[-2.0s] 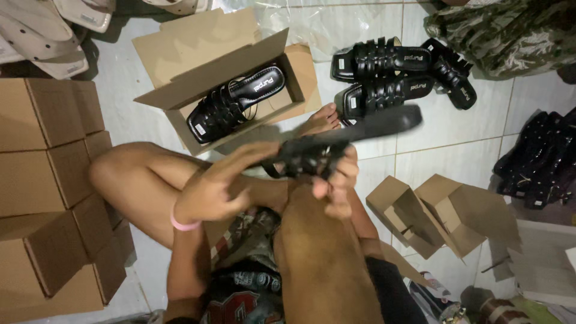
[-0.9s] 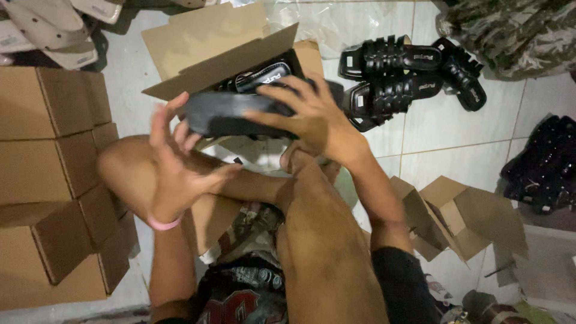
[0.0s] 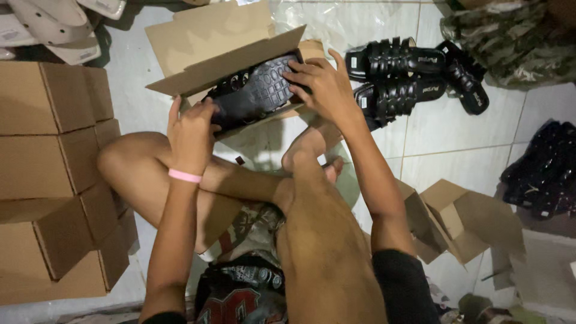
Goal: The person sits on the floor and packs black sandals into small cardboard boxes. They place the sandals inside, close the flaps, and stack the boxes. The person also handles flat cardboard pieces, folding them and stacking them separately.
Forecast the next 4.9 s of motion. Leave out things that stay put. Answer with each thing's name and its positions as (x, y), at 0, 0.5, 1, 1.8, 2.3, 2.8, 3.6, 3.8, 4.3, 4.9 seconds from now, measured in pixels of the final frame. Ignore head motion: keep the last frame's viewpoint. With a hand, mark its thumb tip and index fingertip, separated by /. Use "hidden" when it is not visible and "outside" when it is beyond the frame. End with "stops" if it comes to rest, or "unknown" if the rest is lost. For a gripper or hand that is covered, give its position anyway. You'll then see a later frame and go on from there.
brown cardboard shoe box: (239, 86) (239, 86) (261, 85) (260, 82) (254, 80) (250, 84) (246, 86) (245, 84) (241, 85) (185, 114)
left hand: (212, 123)/(216, 109) (200, 140)/(185, 118) (205, 109)/(199, 79) (222, 119)/(202, 82) (221, 114)/(198, 77) (224, 115)/(197, 78) (233, 119)/(240, 113) (230, 118)/(237, 110) (224, 123)/(234, 112) (228, 155)/(193, 148)
right hand: (294, 90)/(288, 76) (322, 92)/(318, 75) (324, 107)/(323, 69) (302, 106)/(322, 59) (278, 86)/(290, 56) (215, 62)/(205, 14) (286, 115)/(263, 95) (288, 112)/(264, 97) (287, 109)/(264, 95) (208, 171)/(191, 127)

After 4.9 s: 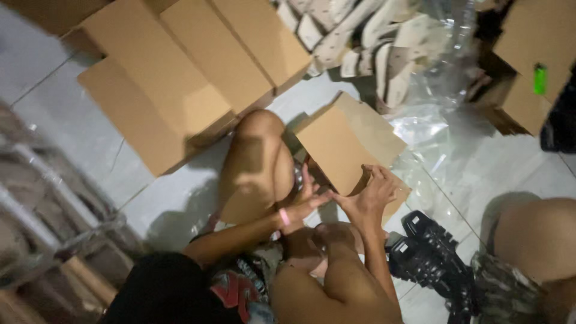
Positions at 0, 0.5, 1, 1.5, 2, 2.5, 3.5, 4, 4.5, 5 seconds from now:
brown cardboard shoe box: (337, 148) (113, 105) (116, 119) (120, 129) stops
foldable cardboard shoe box: hidden (352, 161) (352, 161) (352, 161) (352, 161) (360, 154) (352, 186) (340, 163) (340, 187) (341, 190)
left hand: (331, 192)/(306, 166) (106, 156)/(93, 129) (98, 142)/(106, 133) (229, 130)/(231, 109) (327, 167)/(339, 170) (345, 212)/(367, 201) (351, 224)/(376, 217) (345, 151)/(331, 126) (331, 153)/(325, 132) (340, 161)/(352, 151)
right hand: (333, 190)/(368, 163) (247, 201)/(242, 152) (252, 200)/(243, 175) (291, 178)/(291, 152) (362, 205)/(366, 198) (370, 212)/(371, 203) (366, 226)/(374, 209) (373, 206)/(389, 191) (374, 187)/(389, 193) (383, 168)/(382, 178)

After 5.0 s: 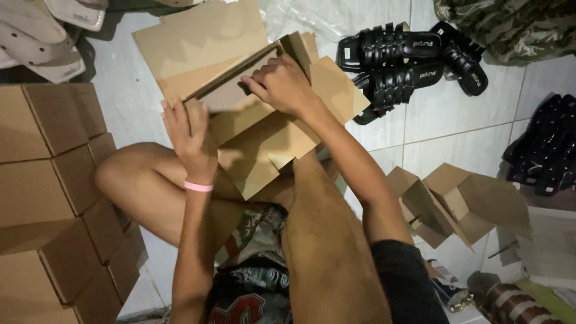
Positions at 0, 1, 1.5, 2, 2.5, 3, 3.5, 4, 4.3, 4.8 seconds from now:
foldable cardboard shoe box: (261, 112) (253, 111) (258, 109) (257, 111) (259, 112) (258, 112) (244, 115) (232, 127) (233, 137) (227, 126)
left hand: (208, 121)/(201, 103) (202, 118)/(212, 111) (209, 110)/(205, 104) (216, 114)/(203, 120) (223, 113)/(208, 110) (220, 113)/(206, 113) (136, 130)/(160, 112) (134, 137)/(158, 120) (116, 144)/(129, 119) (122, 140)/(136, 118)
right hand: (244, 81)/(258, 85) (269, 86)/(265, 73) (274, 80)/(273, 78) (264, 78)/(266, 38) (262, 83)/(265, 46) (263, 83)/(261, 44) (280, 97)/(292, 91) (280, 155)/(273, 157) (260, 180)/(243, 196) (243, 186)/(253, 206)

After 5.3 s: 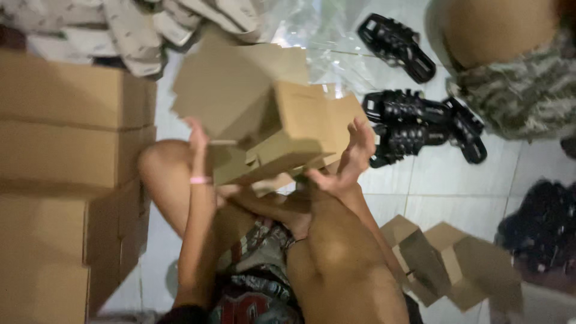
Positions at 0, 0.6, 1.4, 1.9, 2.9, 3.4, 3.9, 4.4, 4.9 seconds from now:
foldable cardboard shoe box: (265, 126) (270, 121) (277, 118) (286, 137) (339, 127) (431, 138) (417, 135) (414, 134) (442, 171)
stack of flat cardboard blanks: (292, 72) (292, 72) (292, 72) (292, 72) (292, 72) (276, 96) (292, 91) (304, 93) (227, 123)
left hand: (200, 118)/(212, 116) (240, 147)/(233, 131) (251, 172)/(223, 121) (255, 140)/(229, 108) (280, 137)/(287, 120) (269, 120)/(218, 100) (264, 107)/(241, 101) (277, 108)/(275, 100) (221, 135)/(199, 108)
right hand: (308, 171)/(360, 142) (287, 130)/(327, 95) (322, 132)/(348, 104) (343, 161)/(353, 156) (376, 143)/(394, 122) (443, 182)/(451, 179) (432, 179)/(447, 175) (423, 185)/(440, 178) (435, 172)/(468, 162)

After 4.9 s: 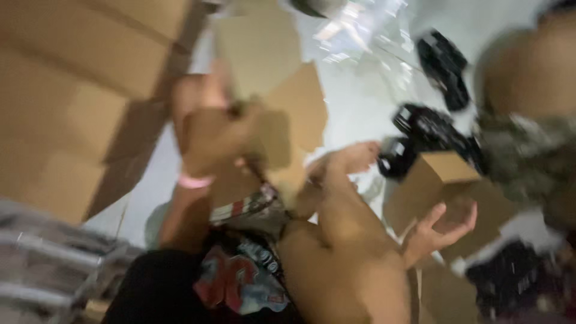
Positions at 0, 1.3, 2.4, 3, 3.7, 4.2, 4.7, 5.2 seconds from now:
foldable cardboard shoe box: (443, 205) (432, 189) stops
stack of flat cardboard blanks: (265, 99) (369, 99) (355, 76) (308, 64) (306, 4) outside stops
bundle of folded cardboard blanks: hidden hidden hidden hidden (326, 92) (344, 78) (347, 88) (345, 84)
left hand: (254, 109)/(238, 76) (274, 82)/(279, 72) (271, 73)/(257, 41) (259, 65)/(233, 52) (256, 59)/(238, 37) (265, 53)/(251, 36) (248, 45)/(252, 39) (240, 49)/(251, 49)
right hand: (435, 204)/(467, 203) (416, 151)/(425, 134) (374, 113)/(408, 107) (359, 107)/(390, 100) (372, 106)/(396, 97) (366, 104)/(392, 97) (362, 116)/(376, 112) (359, 114)/(376, 105)

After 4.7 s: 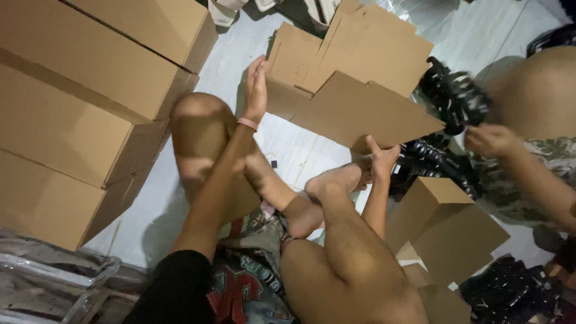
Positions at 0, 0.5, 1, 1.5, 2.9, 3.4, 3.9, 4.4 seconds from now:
foldable cardboard shoe box: (443, 228) (443, 228) (443, 228) (443, 228) (443, 228) (443, 228) (443, 228) (467, 178)
bundle of folded cardboard blanks: (356, 112) (355, 111) (339, 139) (351, 119) (316, 168) (292, 158) (315, 149) (333, 155)
left hand: (260, 68)/(263, 60) (254, 75)/(264, 74) (260, 96)/(263, 106) (256, 88)/(270, 82) (156, 177)/(99, 181) (265, 186)/(261, 154) (290, 160)/(298, 143) (342, 196)/(375, 178)
right hand: (368, 140)/(382, 135) (366, 138)/(383, 130) (379, 158)/(396, 152) (369, 141)/(384, 133) (314, 142)/(318, 135) (346, 156)/(349, 152) (385, 201)/(406, 207) (423, 199)/(438, 181)

